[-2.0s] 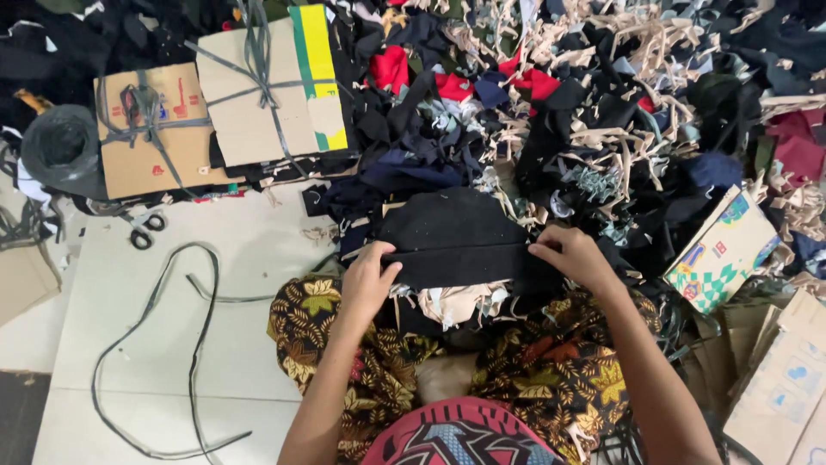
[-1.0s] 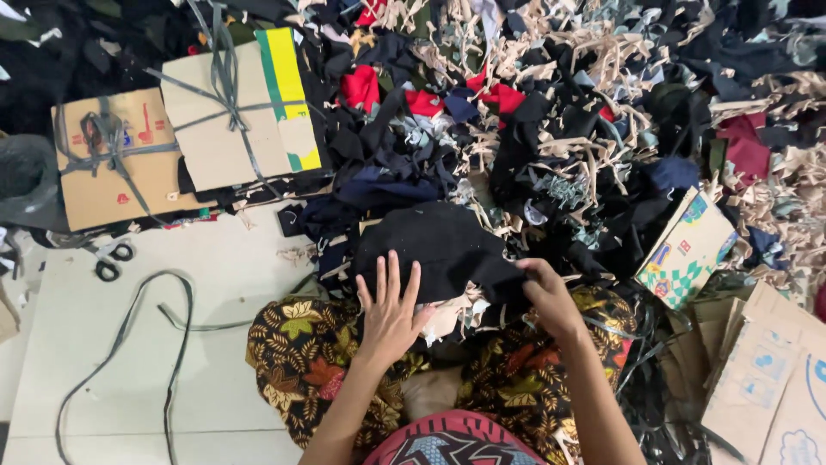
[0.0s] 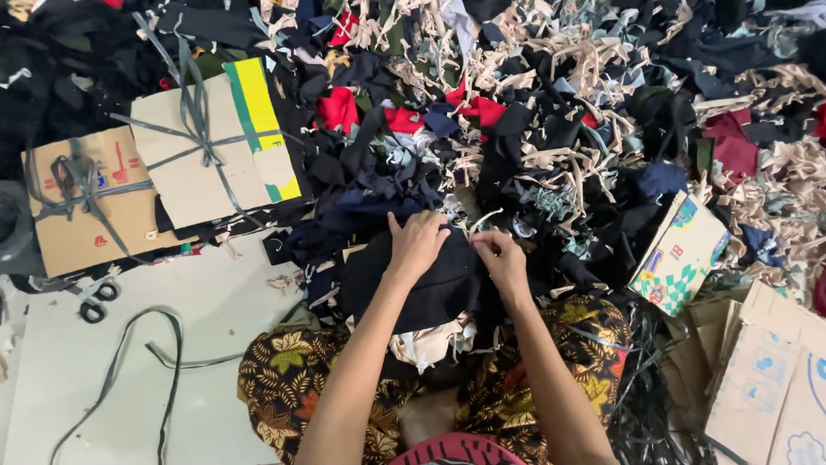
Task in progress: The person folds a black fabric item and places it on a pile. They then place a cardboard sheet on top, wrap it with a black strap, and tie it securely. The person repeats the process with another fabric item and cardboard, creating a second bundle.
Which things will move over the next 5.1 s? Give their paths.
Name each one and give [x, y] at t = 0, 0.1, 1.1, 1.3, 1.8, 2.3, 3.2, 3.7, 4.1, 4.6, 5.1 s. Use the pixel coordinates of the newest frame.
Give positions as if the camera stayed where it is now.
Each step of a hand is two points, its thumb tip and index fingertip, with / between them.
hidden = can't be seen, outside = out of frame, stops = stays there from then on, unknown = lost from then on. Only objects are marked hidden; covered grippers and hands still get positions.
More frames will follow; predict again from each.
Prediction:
left hand: [448, 234]/[444, 227] [447, 233]/[445, 227] [450, 232]/[451, 229] [449, 232]/[453, 227] [451, 232]/[451, 230] [451, 231]/[452, 229] [456, 231]/[454, 211] [418, 280]/[389, 250] [403, 272]/[372, 250] [427, 318]/[398, 284] [425, 332]/[394, 298]
right hand: [474, 244]/[473, 236] [475, 245]/[475, 235] [471, 236]/[474, 228] [479, 231]/[464, 216] [467, 222]/[462, 217] [496, 228]/[484, 221] [464, 242]/[469, 220] [420, 279]/[420, 246] [424, 274]/[423, 244] [503, 286]/[516, 296] [506, 295]/[498, 288]

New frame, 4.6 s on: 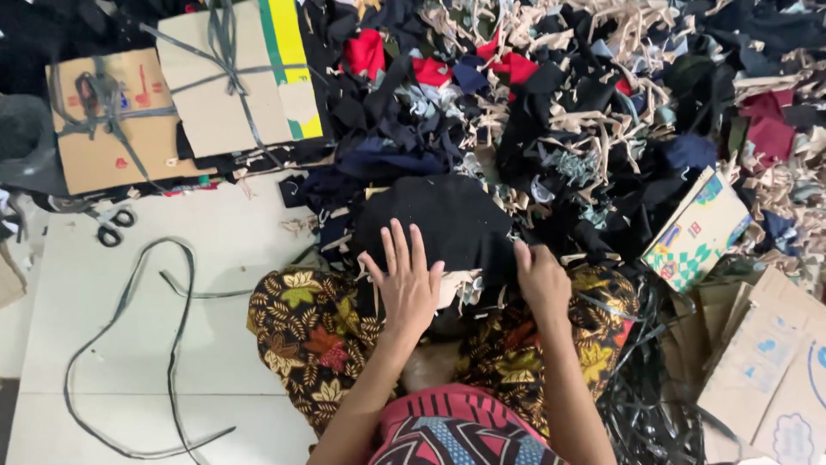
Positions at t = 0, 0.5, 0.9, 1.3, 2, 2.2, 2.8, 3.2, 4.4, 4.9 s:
wide black fabric strip: [448, 251] [445, 250] [447, 248] [443, 254] [443, 254] [443, 254] [443, 254] [443, 255] [428, 260] [452, 257]
left hand: [440, 263]/[414, 227] [435, 278]/[409, 241] [435, 279]/[410, 241] [446, 287]/[410, 242] [442, 286]/[405, 242] [415, 281]/[398, 246] [367, 265]/[354, 261] [378, 264]/[372, 260] [369, 224]/[360, 225] [361, 238]/[343, 212]
right hand: [516, 244]/[528, 256] [518, 254]/[511, 247] [503, 242]/[509, 234] [519, 255]/[533, 232] [541, 288]/[538, 282] [516, 301]/[513, 293] [423, 302]/[412, 302] [420, 305]/[406, 295] [467, 257]/[456, 242] [450, 238]/[455, 202]

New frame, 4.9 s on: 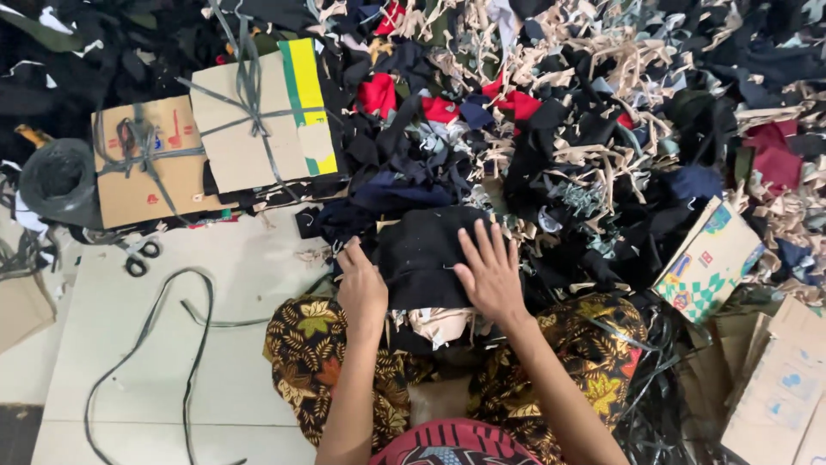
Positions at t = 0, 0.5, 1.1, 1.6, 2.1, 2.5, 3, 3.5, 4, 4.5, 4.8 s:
large black fabric piece: [534, 142] [534, 142] [534, 142] [534, 142] [540, 151] [529, 143] [556, 125] [615, 176] [618, 157] [662, 167] [619, 170]
left hand: [370, 267]/[353, 241] [432, 262]/[415, 231] [425, 261]/[412, 232] [454, 247]/[450, 227] [488, 211]/[493, 200] [521, 156]/[512, 159] [513, 114]/[490, 118] [592, 170]/[582, 159] [488, 157]/[495, 158] [573, 172]/[586, 176] [529, 123]/[565, 125]
right hand: [456, 266]/[460, 231] [454, 272]/[455, 238] [462, 268]/[463, 235] [520, 194]/[516, 182] [561, 155]/[562, 136] [523, 204]/[517, 185] [588, 132]/[594, 124] [638, 157]/[639, 156] [736, 173]/[717, 176] [737, 190]/[743, 151] [692, 228]/[703, 204]

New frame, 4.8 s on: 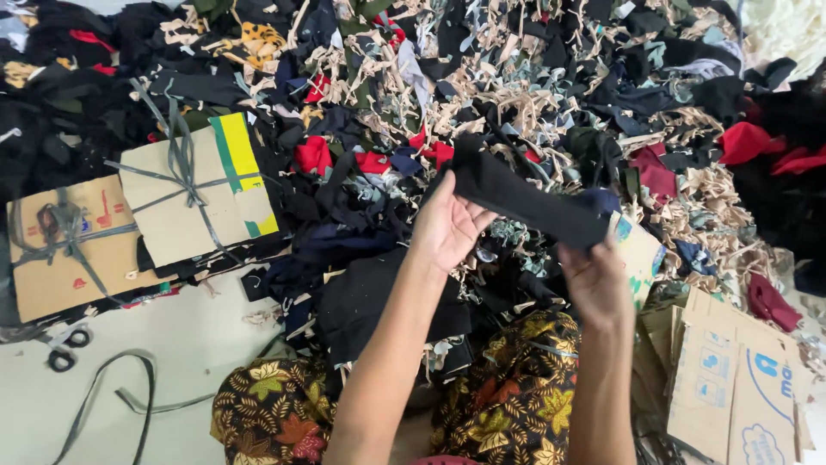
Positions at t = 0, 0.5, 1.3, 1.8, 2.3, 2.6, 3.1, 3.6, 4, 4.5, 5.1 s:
large black fabric piece: [527, 200] [501, 261] [488, 255] [464, 221] [425, 291] [410, 337] [409, 340] [415, 333] [413, 333] [387, 346] [385, 346]
left hand: [448, 170]/[478, 168] [517, 238]/[486, 252] [480, 251]/[449, 237] [450, 213]/[456, 201] [356, 297]/[362, 276] [344, 368]/[341, 347] [344, 380]/[323, 353] [433, 376]/[429, 336] [435, 381]/[429, 339] [456, 326]/[455, 295] [449, 320]/[436, 289]
right hand: [595, 241]/[600, 220] [501, 240]/[501, 219] [507, 240]/[506, 231] [541, 286]/[511, 292] [486, 288]/[465, 294] [457, 331]/[468, 311] [469, 334]/[480, 316] [478, 288]/[483, 274] [473, 286]/[469, 275] [487, 292]/[497, 283] [472, 311]/[481, 292]

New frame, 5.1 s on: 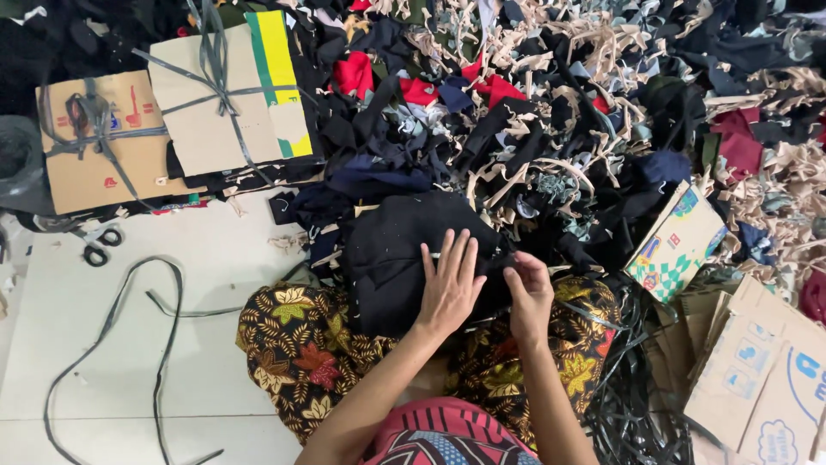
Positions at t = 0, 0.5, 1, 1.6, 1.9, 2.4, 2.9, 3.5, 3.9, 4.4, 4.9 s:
large black fabric piece: [413, 291] [442, 288] [439, 288] [437, 297] stops
narrow black fabric strip: [487, 129] [487, 129] [487, 129] [487, 129] [487, 129] [487, 129] [462, 148] [486, 111] [446, 252] [433, 259] [409, 258]
left hand: [485, 274]/[476, 241] [431, 263]/[424, 252] [419, 257]/[413, 257] [460, 322]/[449, 258] [466, 227]/[459, 209] [439, 138]/[426, 126] [445, 167]/[431, 149] [454, 125]/[454, 112] [396, 254]/[398, 267] [371, 268]/[371, 278] [345, 266]/[346, 249]
right hand: [507, 268]/[521, 250] [500, 259]/[506, 245] [474, 254]/[480, 250] [471, 234]/[469, 211] [464, 141]/[455, 133] [461, 107]/[457, 95] [468, 143]/[469, 134] [518, 107]/[512, 70] [496, 282]/[489, 246] [489, 242]/[497, 241] [463, 245]/[470, 226]

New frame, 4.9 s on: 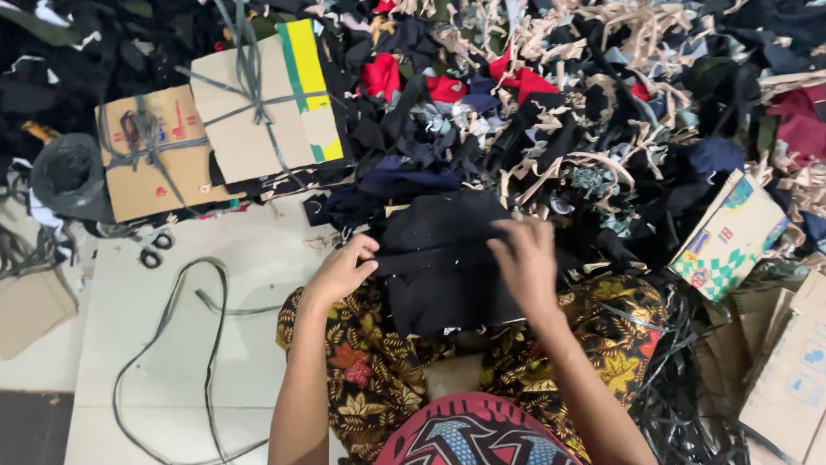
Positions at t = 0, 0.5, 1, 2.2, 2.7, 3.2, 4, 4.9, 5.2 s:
narrow black fabric strip: [436, 257] [386, 251] [434, 258] [463, 256] stops
left hand: [375, 265]/[375, 248] [382, 249]/[364, 224] [397, 260]/[399, 252] [446, 279]/[428, 241] [447, 279]/[430, 240] [436, 280]/[419, 253] [457, 368]/[476, 352] [530, 407]/[558, 417] [660, 335]/[666, 335]
right hand: [491, 243]/[498, 223] [401, 263]/[400, 254] [474, 244]/[465, 237] [461, 271]/[467, 236] [558, 275]/[565, 253] [555, 269]/[553, 263] [481, 354]/[480, 350] [663, 262]/[674, 244] [666, 307]/[669, 294]

